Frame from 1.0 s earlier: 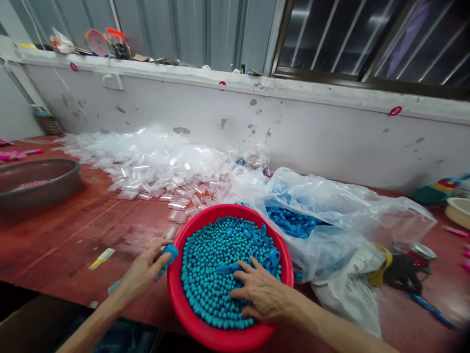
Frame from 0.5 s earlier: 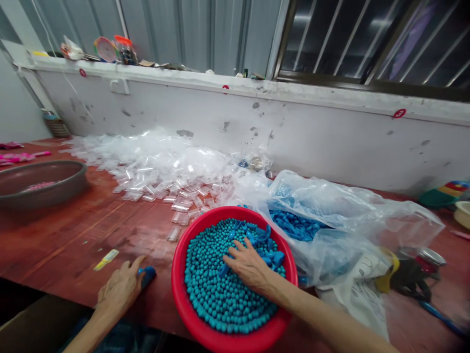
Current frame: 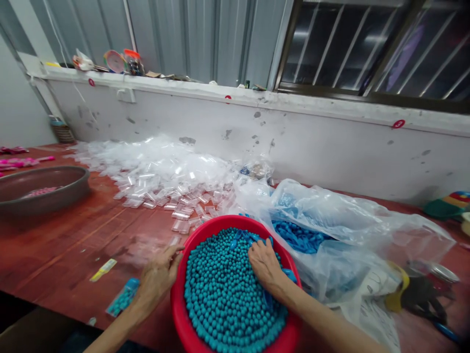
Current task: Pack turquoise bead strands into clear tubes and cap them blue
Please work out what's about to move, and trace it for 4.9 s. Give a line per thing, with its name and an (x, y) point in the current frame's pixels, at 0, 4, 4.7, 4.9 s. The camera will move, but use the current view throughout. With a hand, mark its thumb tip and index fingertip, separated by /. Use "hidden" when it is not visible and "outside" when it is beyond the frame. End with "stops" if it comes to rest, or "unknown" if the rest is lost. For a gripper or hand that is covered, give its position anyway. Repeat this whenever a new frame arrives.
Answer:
handful of clear tubes: hidden (216, 211) (226, 245) (225, 244)
left hand: (181, 254)/(185, 249) (214, 192)/(212, 192) (217, 254)/(218, 234) (216, 235)/(219, 224)
right hand: (254, 253)/(250, 253) (219, 187)/(217, 188) (227, 230)/(222, 219) (225, 205)/(219, 207)

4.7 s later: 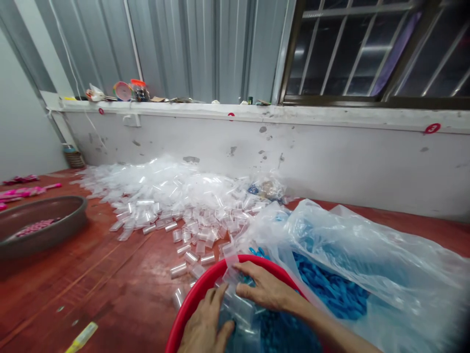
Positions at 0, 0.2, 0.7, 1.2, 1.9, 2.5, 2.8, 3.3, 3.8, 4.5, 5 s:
handful of clear tubes: (237, 302) (236, 303) (233, 312) (238, 321) (242, 331) (231, 315) (237, 324) (233, 321) (235, 334) (232, 319) (232, 319)
left hand: (226, 323)/(226, 287) (223, 293)/(227, 274) (229, 275)/(236, 263) (240, 293)/(240, 290) (250, 315)/(257, 278) (212, 324)/(226, 296) (231, 334)/(238, 317) (217, 319)/(221, 315) (227, 301)/(238, 274) outside outside
right hand: (238, 290)/(230, 269) (234, 247)/(226, 249) (229, 240)/(223, 240) (249, 290)/(239, 294) (260, 306)/(244, 285) (240, 346)/(240, 324) (245, 335)/(238, 329) (243, 302)/(243, 289) (241, 297)/(234, 288) (257, 344)/(253, 336) outside

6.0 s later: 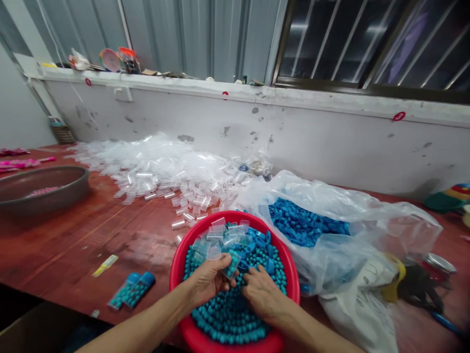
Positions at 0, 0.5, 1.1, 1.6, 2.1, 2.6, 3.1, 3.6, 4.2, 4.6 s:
clear plastic tube: (230, 266) (228, 281) (231, 279) (229, 283) (230, 272) (233, 281) (154, 269) (135, 262) stops
blue tube cap: hidden (240, 261) (238, 268) (233, 271) (232, 263) (233, 269) (160, 262) (135, 253) stops
clear plastic tube: hidden hidden hidden hidden hidden hidden hidden hidden (224, 287) (236, 288)
left hand: (233, 256)/(231, 262) (238, 273)/(235, 267) (236, 276)/(235, 260) (235, 276)/(234, 265) (234, 275)/(233, 256) (239, 276)/(239, 272) (160, 264)/(161, 251) (208, 255)/(215, 243) (222, 297)/(218, 295) (236, 294)/(234, 290)
right hand: (247, 295)/(246, 300) (247, 265)/(237, 256) (244, 276)/(235, 275) (241, 279)/(236, 274) (227, 303)/(231, 257) (220, 308)/(230, 263) (244, 284)/(238, 274) (218, 272)/(220, 264) (230, 295)/(230, 290) (265, 270)/(259, 265)

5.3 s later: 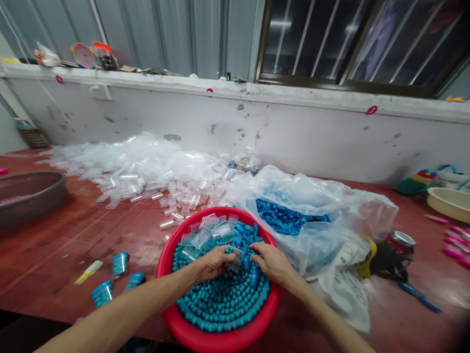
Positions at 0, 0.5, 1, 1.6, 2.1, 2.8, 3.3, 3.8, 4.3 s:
clear plastic tube: (234, 260) (233, 256) (217, 275) (230, 273) (230, 270) (215, 284) (214, 270) (211, 270) (210, 269)
left hand: (241, 258)/(239, 256) (238, 251)/(235, 249) (215, 286)/(221, 280) (243, 275)/(242, 263) (239, 268)/(232, 265) (222, 283)/(224, 278) (219, 262)/(217, 265) (216, 261)/(215, 261) (215, 257)/(215, 259)
right hand: (253, 255)/(248, 249) (240, 257)/(235, 253) (238, 258)/(233, 262) (251, 254)/(245, 253) (244, 260)/(238, 253) (243, 263)/(241, 259) (240, 264)/(241, 275) (244, 252)/(248, 257) (237, 271)/(236, 275)

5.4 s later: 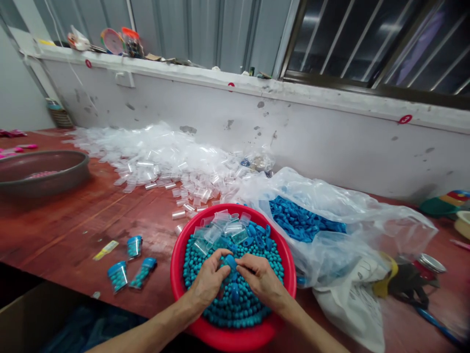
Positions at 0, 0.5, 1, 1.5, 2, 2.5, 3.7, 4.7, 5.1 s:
clear plastic tube: (227, 270) (230, 267) (230, 269) (193, 243) (172, 235) stops
blue tube cap: (230, 261) (233, 259) (231, 259) (197, 240) (167, 233) stops
clear plastic tube: hidden hidden hidden hidden hidden (217, 247) (236, 279) (238, 267) (248, 260)
left hand: (234, 265)/(233, 255) (236, 265)/(236, 253) (238, 267)/(239, 260) (196, 245)/(197, 235) (204, 252)/(207, 246) (212, 250)/(213, 245) (234, 277)/(237, 281) (245, 273)/(243, 263) (254, 259)/(251, 249)
right hand: (238, 266)/(232, 272) (242, 256)/(236, 247) (225, 290)/(230, 259) (237, 275)/(235, 252) (239, 282)/(237, 282) (233, 281)/(230, 281) (265, 258)/(259, 247) (264, 256)/(256, 251) (256, 264)/(255, 262)

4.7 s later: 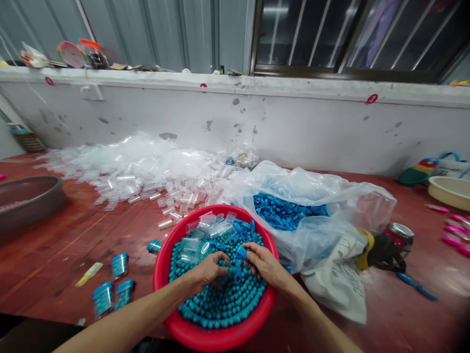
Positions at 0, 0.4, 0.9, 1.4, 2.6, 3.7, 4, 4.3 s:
blue tube cap: (242, 253) (240, 252) (242, 248) (239, 251) (231, 259) (225, 261) (226, 262) (220, 262)
left hand: (230, 272)/(229, 263) (231, 258)/(230, 248) (220, 274)/(221, 268) (229, 259)/(231, 255) (232, 270)/(230, 250) (229, 270)/(227, 250) (230, 269)/(231, 260) (227, 267)/(228, 262)
right hand: (245, 253)/(239, 249) (236, 262)/(236, 260) (246, 249)/(242, 248) (244, 253)/(237, 247) (236, 262)/(231, 276) (219, 307)/(225, 250) (217, 298)/(223, 255) (214, 303)/(220, 253)

